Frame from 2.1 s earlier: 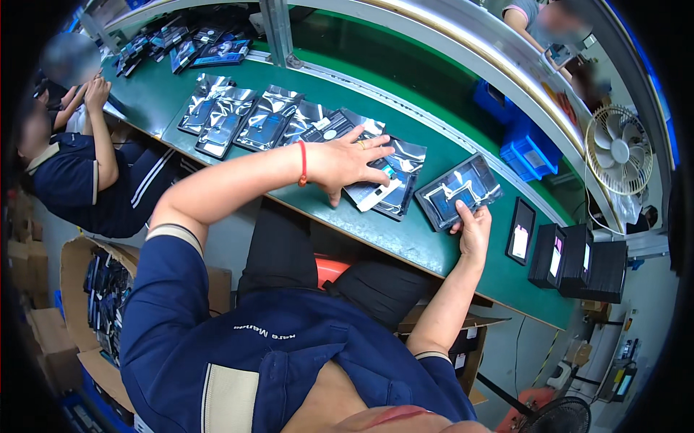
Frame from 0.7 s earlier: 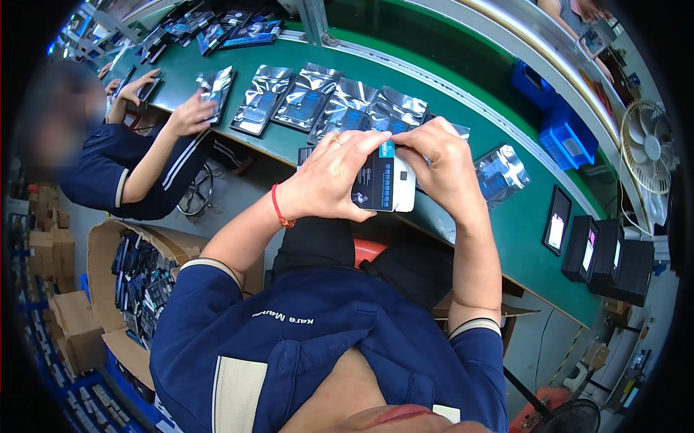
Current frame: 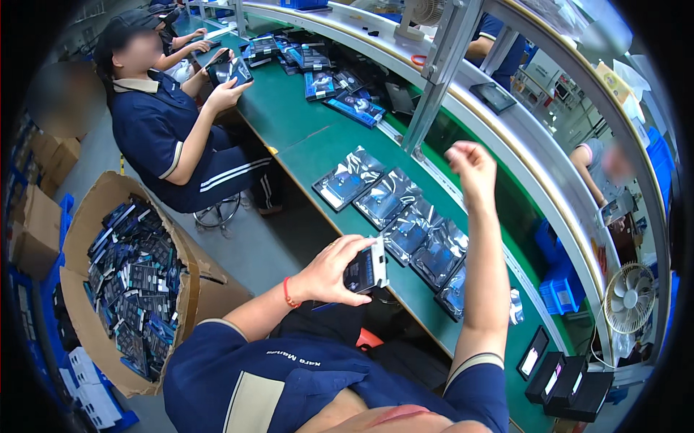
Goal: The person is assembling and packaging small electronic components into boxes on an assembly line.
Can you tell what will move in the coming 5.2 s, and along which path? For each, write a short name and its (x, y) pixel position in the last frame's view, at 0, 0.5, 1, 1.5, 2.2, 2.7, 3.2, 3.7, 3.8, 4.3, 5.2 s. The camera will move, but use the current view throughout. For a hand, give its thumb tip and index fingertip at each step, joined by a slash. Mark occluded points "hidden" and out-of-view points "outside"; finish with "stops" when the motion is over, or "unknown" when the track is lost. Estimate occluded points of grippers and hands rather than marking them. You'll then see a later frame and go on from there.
black and blue retail box: (358, 271) (346, 283) (396, 293) (395, 297) (403, 285) (402, 288) (397, 288) (397, 293) (397, 294) (397, 296) (410, 288)
small black hang tab: (483, 183) (519, 135) stops
black tray with silver bagged part: (514, 307) (514, 307) (498, 306) (492, 297) (510, 296) (477, 281) (477, 287) (474, 274) (470, 272) (460, 280) hidden
left hand: (366, 300)/(372, 241) (357, 307)/(363, 250) (393, 320)/(418, 257) (393, 318)/(418, 260) (404, 306)/(426, 253) (409, 305)/(422, 250) (405, 310)/(438, 263) (410, 310)/(435, 260) (411, 310)/(432, 256) (410, 307)/(430, 255) (416, 309)/(431, 248)
right hand: (454, 151)/(457, 148) (521, 150)/(535, 141) (496, 305)/(501, 324) (483, 305)/(501, 308) (502, 304)/(504, 302) (466, 290)/(471, 284) (463, 298)/(466, 292) (460, 282)/(462, 278) (456, 280)/(456, 278) (466, 279)/(467, 281) (414, 308)/(432, 292)

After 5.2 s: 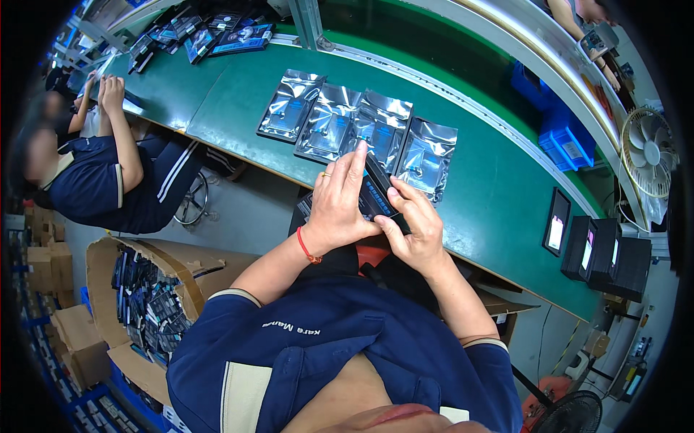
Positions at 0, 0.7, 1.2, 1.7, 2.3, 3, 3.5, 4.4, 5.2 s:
black and blue retail box: (363, 197) (373, 186) (369, 200) (411, 201) (483, 190) (480, 169) stops
black and blue retail box: hidden hidden hidden hidden hidden hidden (195, 294) (215, 279) (393, 198)
black tray with silver bagged part: (426, 158) (426, 158) (426, 158) (426, 158) (426, 158) (383, 151) (383, 157) (428, 145) (498, 197)
left hand: (385, 217)/(362, 142) (385, 210)/(361, 140) (391, 221)/(389, 153) (396, 234)/(402, 161) (451, 235)/(448, 167) (391, 226)/(386, 177) (392, 190)/(391, 184) (217, 279)/(212, 293) (364, 211)/(368, 203)
right hand: (378, 219)/(391, 193) (402, 195)/(406, 157) (399, 190)/(401, 177) (444, 188)/(443, 197) (501, 173)/(516, 160) (397, 159)/(411, 154) (409, 144)/(420, 143) (444, 145)/(448, 147) (501, 203)/(503, 196)

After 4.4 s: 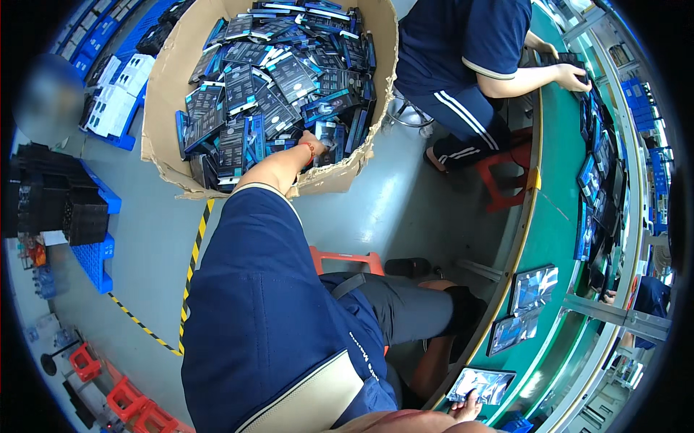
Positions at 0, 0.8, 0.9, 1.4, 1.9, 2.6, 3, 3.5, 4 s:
black and blue retail box: (329, 141) (466, 394) (461, 384) (457, 372) (474, 382) (473, 377) (464, 376) (463, 371) (460, 383)
black tray with silver bagged part: (481, 385) outside outside outside outside outside outside (481, 431) (486, 426)
left hand: (331, 147)/(310, 136) (467, 389)/(476, 396) (463, 373)/(464, 385) (456, 391)/(491, 372) (456, 387)/(513, 389) (458, 383)/(512, 386) (448, 383)/(501, 389) (446, 384)/(496, 399) (447, 391)/(502, 395)
right hand: (477, 392)/(475, 393) outside outside outside outside (439, 420)/(460, 418) (473, 425)/(471, 423) (465, 418)/(462, 418) (481, 427)/(483, 429)

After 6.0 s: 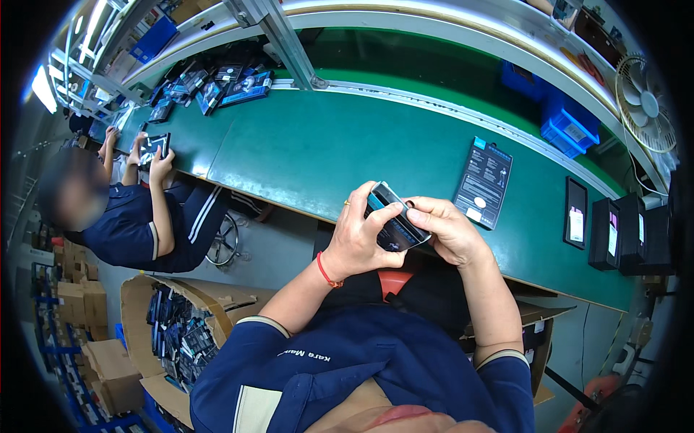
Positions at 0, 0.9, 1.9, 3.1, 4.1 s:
black and blue retail box: (393, 220) (397, 234) (397, 216) (426, 205) (471, 166)
left hand: (400, 244)/(401, 203) (397, 257)/(406, 221) (408, 243)/(375, 176) (416, 241)/(411, 172) (472, 185)/(452, 156)
right hand: (409, 214)/(393, 204) (409, 218)/(397, 228) (420, 202)/(407, 184) (452, 208)/(456, 185) (492, 168)/(498, 156)

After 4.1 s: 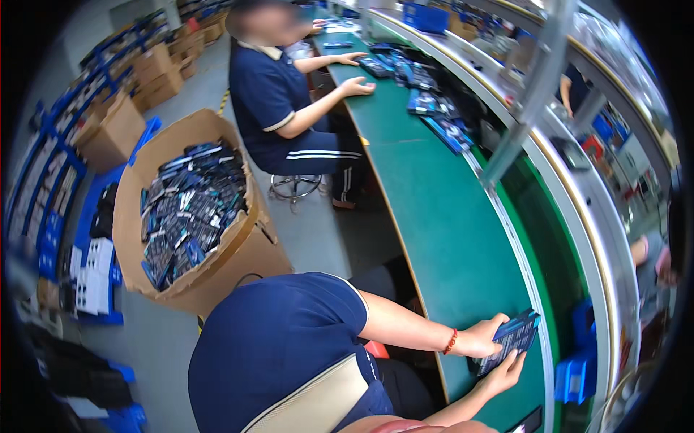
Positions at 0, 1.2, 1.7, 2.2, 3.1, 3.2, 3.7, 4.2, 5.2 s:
black tray with white leaflet: (526, 422) (520, 430) (487, 297) (461, 266) stops
stack of black trays: outside outside outside outside (532, 401) (528, 405) (524, 413) stops
black tray with white leaflet: hidden hidden hidden hidden hidden hidden (544, 407) (512, 335) (525, 365)
left hand: (499, 346)/(507, 317) (368, 133)/(376, 132) unknown
right hand: (515, 350)/(524, 347) (513, 431)/outside (474, 301)/(499, 312) outside (512, 405)/(538, 416) (511, 410)/(534, 421) (522, 408)/(549, 417) (498, 331)/(493, 345) (508, 312)/(501, 330)

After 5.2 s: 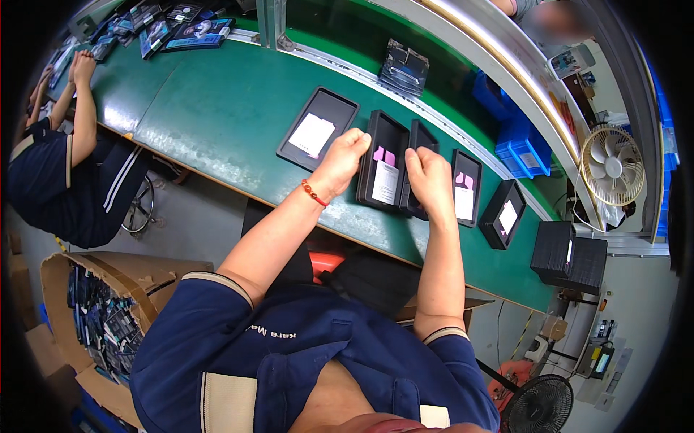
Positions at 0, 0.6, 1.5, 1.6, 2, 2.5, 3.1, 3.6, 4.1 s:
black tray with white leaflet: (318, 130) (318, 130) (318, 130) (318, 130) (318, 130) (318, 130) (263, 109) (247, 94) (234, 90)
black tray with white leaflet: (419, 162) (433, 175) stops
black tray with white leaflet: (383, 160) (380, 145) (387, 165) stops
black tray with white leaflet: hidden (357, 154) (321, 158) (321, 158) (321, 158) (321, 158) (323, 145) (287, 109) (290, 112)
silver antistatic bag with part: hidden hidden (407, 74) (410, 72) (427, 104) (481, 141) (313, 142) (283, 101) (287, 107)
silver antistatic bag with part: hidden hidden hidden hidden (413, 65) (410, 77) (251, 97) (243, 87) (235, 83)
left hand: (369, 135)/(371, 146) (336, 124)/(339, 136) (369, 83)/(391, 54) (382, 87)/(403, 57) (402, 112)/(422, 77) (418, 109)/(424, 100) (255, 150)/(261, 121) (246, 138)/(250, 100) (308, 96)/(314, 71)
right hand: (406, 151)/(414, 170) (373, 138)/(377, 154) (412, 98)/(408, 85) (422, 103)/(418, 92) (442, 119)/(445, 110) (480, 159)/(479, 151) (279, 186)/(308, 152) (258, 145)/(276, 109) (403, 95)/(401, 72)

